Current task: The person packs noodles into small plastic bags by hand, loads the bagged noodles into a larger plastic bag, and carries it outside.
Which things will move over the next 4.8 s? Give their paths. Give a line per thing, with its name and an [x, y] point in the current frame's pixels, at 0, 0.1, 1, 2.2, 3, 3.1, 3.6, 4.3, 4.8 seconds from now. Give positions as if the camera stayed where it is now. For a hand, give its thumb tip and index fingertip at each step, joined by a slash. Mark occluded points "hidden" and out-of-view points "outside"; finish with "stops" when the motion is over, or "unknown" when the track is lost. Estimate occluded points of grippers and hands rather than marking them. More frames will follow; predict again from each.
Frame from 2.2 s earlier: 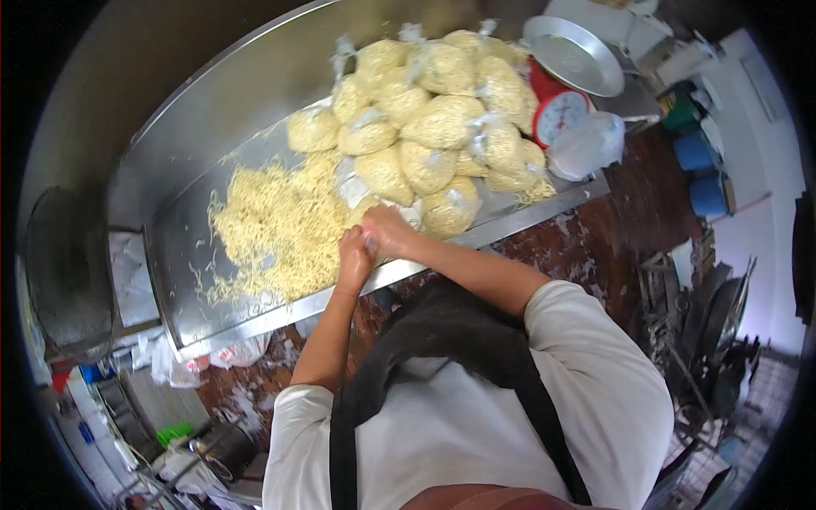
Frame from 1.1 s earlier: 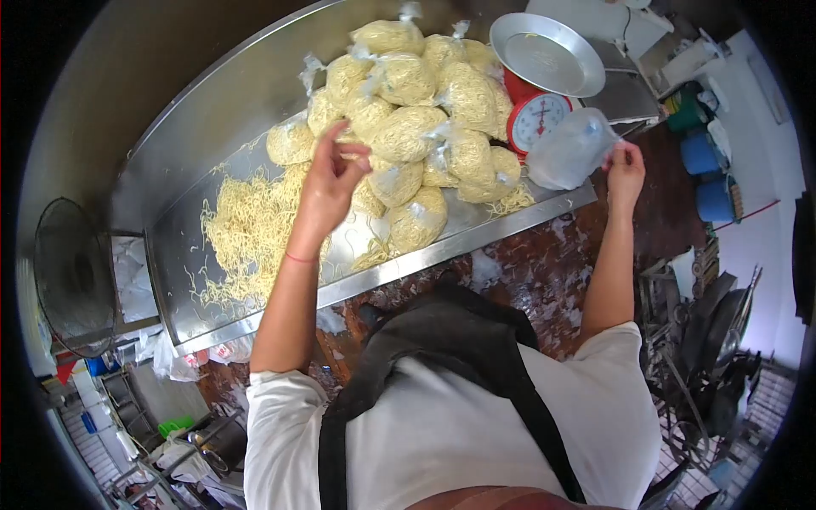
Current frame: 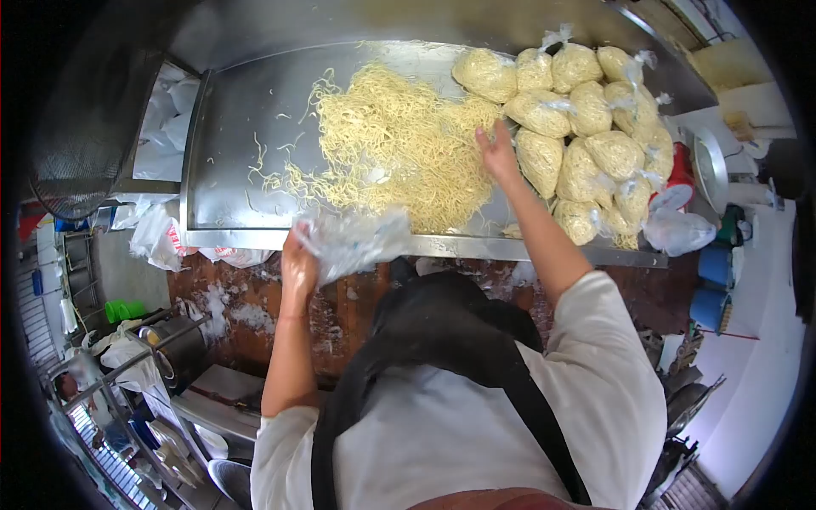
small clear plastic bag: [354, 242] [341, 258] [335, 230] [257, 215] [269, 231] [270, 233] [273, 242] [262, 177] [256, 176]
pile of loose yellow noodles: [402, 150] [402, 148] [368, 151] [348, 170] [366, 167] [365, 168] [356, 176] [310, 166] [310, 166]
handful of yellow noodles: hidden hidden hidden hidden hidden hidden [345, 163] [365, 76] [431, 69]
left hand: [311, 233]/[318, 228] [295, 243]/[303, 242] [296, 220]/[298, 209] [241, 200]/[241, 194] [255, 213]/[255, 201] [254, 218]/[255, 207] [253, 218]/[255, 213] [214, 151]/[221, 151] [217, 171]/[213, 159]
right hand: [476, 130]/[499, 119] [476, 109]/[501, 99] [394, 192]/[378, 163] [356, 170]/[343, 144] [348, 176]/[340, 155] [349, 191]/[338, 168] [354, 174]/[354, 149] [372, 69]/[371, 49] [440, 49]/[454, 27]

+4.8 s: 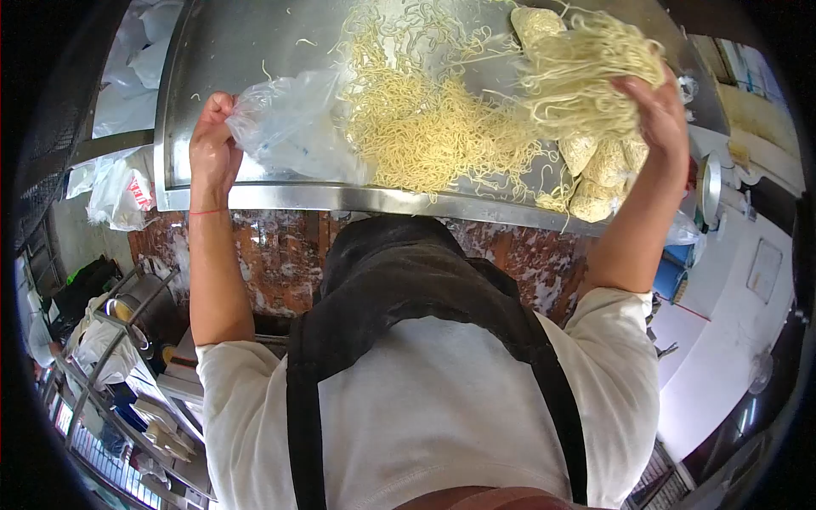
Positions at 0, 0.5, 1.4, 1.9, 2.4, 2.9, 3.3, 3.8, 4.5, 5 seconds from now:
small clear plastic bag: [293, 124] [269, 159] [421, 29] [386, 10] [384, 49] [628, 110] [490, 73] [308, 55] [315, 51] [351, 74]
handful of yellow noodles: [589, 76] [551, 108] [740, 107] hidden hidden hidden [755, 95] hidden [553, 160] [506, 152]
left hand: [242, 119]/[235, 101] [247, 131]/[248, 124] outside outside outside [621, 58]/[610, 25] [451, 28]/[449, 27] [273, 10]/[266, 13] [269, 32]/[273, 36] [293, 52]/[294, 44]
right hand: [620, 75]/[623, 49] [556, 114]/[569, 71] unknown

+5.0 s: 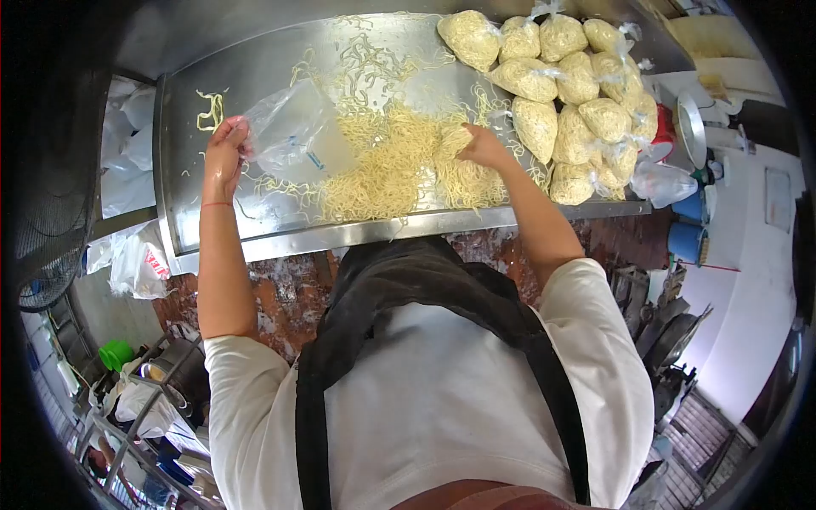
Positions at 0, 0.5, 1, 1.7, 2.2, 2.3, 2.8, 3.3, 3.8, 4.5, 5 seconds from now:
small clear plastic bag: [296, 130] [296, 79] [355, 20] [321, 96] [320, 108] [316, 104] [307, 118] [308, 127] [295, 128] [350, 105] [620, 110]
handful of yellow noodles: [464, 159] [544, 110] [562, 52] [328, 107] [325, 119] [323, 120] [309, 122] [312, 125] [299, 130] [352, 123] [611, 113]
left hand: [243, 125]/[244, 118] [242, 57]/[249, 53] [297, 2]/outside [285, 84]/[296, 88] [289, 91]/[301, 98] [280, 93]/[295, 96] [265, 112]/[281, 110] [245, 129]/[262, 124] [237, 131]/[258, 124] [319, 63]/[350, 67] [689, 82]/[679, 93]
right hand: [457, 160]/[460, 130] [557, 118]/[569, 71] [607, 66]/outside [335, 103]/[337, 77] [321, 123]/[317, 110] [298, 115]/[294, 108] [304, 136]/[312, 116] [327, 142]/[315, 138] [276, 138]/[278, 132] [390, 64]/[396, 55] [699, 188]/[699, 182]

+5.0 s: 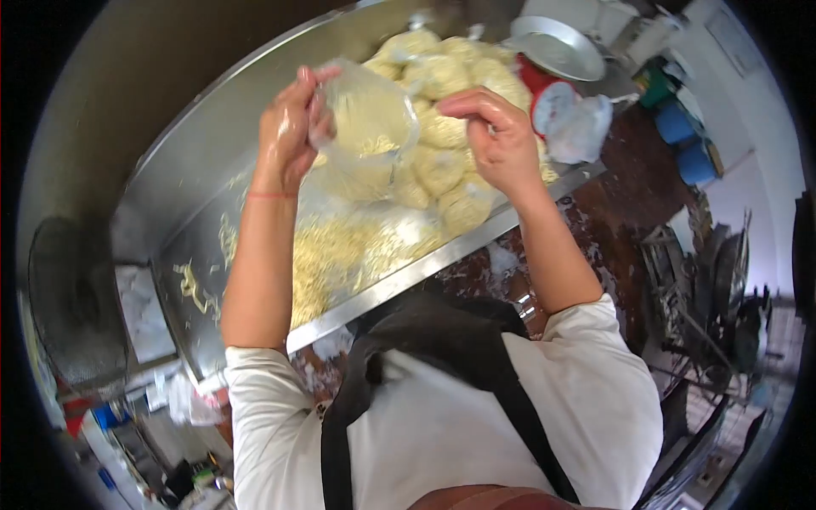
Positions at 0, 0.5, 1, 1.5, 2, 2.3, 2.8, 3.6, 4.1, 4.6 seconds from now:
small clear plastic bag: [365, 131] [477, 69] [561, 40] stops
small clear plastic bag: hidden [587, 126] [584, 127] [582, 129] [609, 114] [464, 189] [433, 201] [510, 175] [564, 152] [494, 224]
handful of yellow noodles: [370, 138] [475, 79] [554, 48] stops
tied bag of noodles: [465, 207] [465, 207] [465, 207] [465, 207] [465, 207] [465, 207] [465, 207] [467, 201] [468, 198] [474, 188]

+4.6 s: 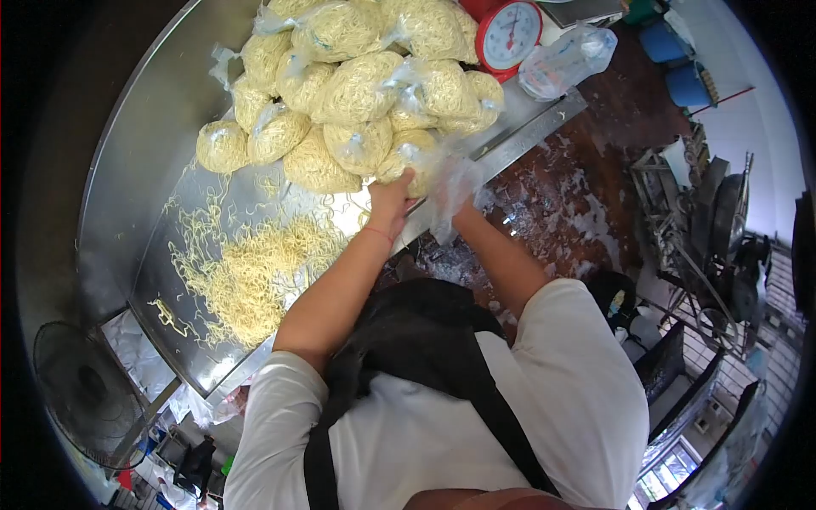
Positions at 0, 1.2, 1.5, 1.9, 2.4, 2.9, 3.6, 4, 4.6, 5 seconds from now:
small clear plastic bag: [449, 189] [350, 229] [243, 286] [303, 212] [201, 301] [193, 252] [183, 213] [181, 328] [165, 340] [213, 351]
pile of loose yellow noodles: [261, 278] [261, 278] [223, 314] [221, 315] [231, 315] [260, 305] [260, 305] [254, 318] [220, 339] [232, 330]
tied bag of noodles: [411, 159] [410, 177] stops
left hand: [410, 172]/[403, 173] [253, 329]/[256, 321] [215, 360]/[218, 352] [207, 371]/[209, 365] [204, 360]/[208, 355] [210, 374]/[212, 370] [214, 384]/[217, 380] [214, 388]/[216, 385] [225, 402]/[227, 398] [220, 402]/[223, 398]
right hand: [437, 177]/[439, 168] [318, 222]/[323, 200] [230, 290]/[229, 275] [286, 195]/[288, 176] [186, 289]/[182, 287] [177, 247]/[179, 243] [168, 229]/[162, 211] [167, 326]/[175, 338] [156, 349]/[158, 349] [216, 360]/[215, 363]

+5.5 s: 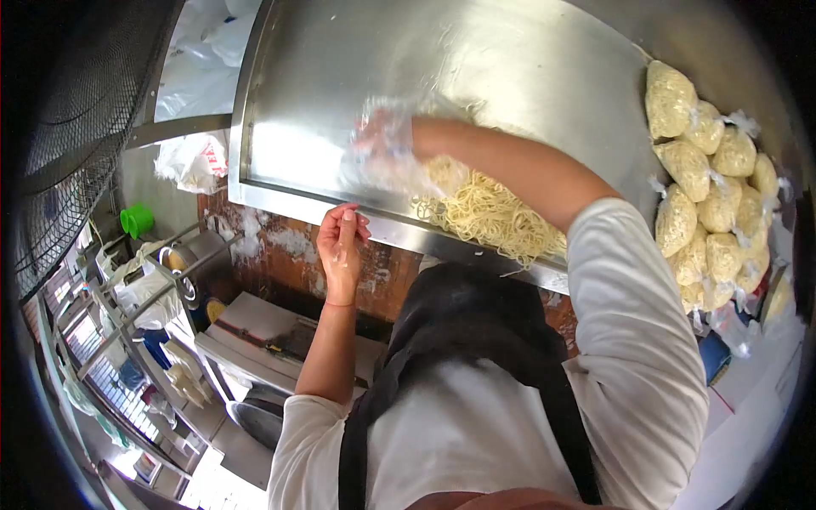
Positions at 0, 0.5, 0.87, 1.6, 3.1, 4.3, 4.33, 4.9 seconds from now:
small clear plastic bag: [398, 148] [495, 112] [632, 228] [525, 234] [529, 170] [537, 141] [532, 138] [541, 167]
pile of loose yellow noodles: [491, 210] [477, 186] [486, 197] [461, 176] [491, 211] [487, 193] [490, 194] [496, 239]
left hand: [348, 211]/[357, 208] [384, 205]/[391, 201] [390, 211]/[395, 206] [503, 258]/[499, 225] [494, 186]/[470, 173] [516, 79]/[506, 83] [508, 78]/[500, 84] [543, 137]/[545, 134]
right hand: [389, 155]/[355, 150] [468, 89]/[462, 80] [613, 220]/[620, 196] [484, 214]/[519, 171] [574, 166]/[571, 168] [433, 174]/[424, 155] [440, 181]/[431, 161] [539, 122]/[531, 114]

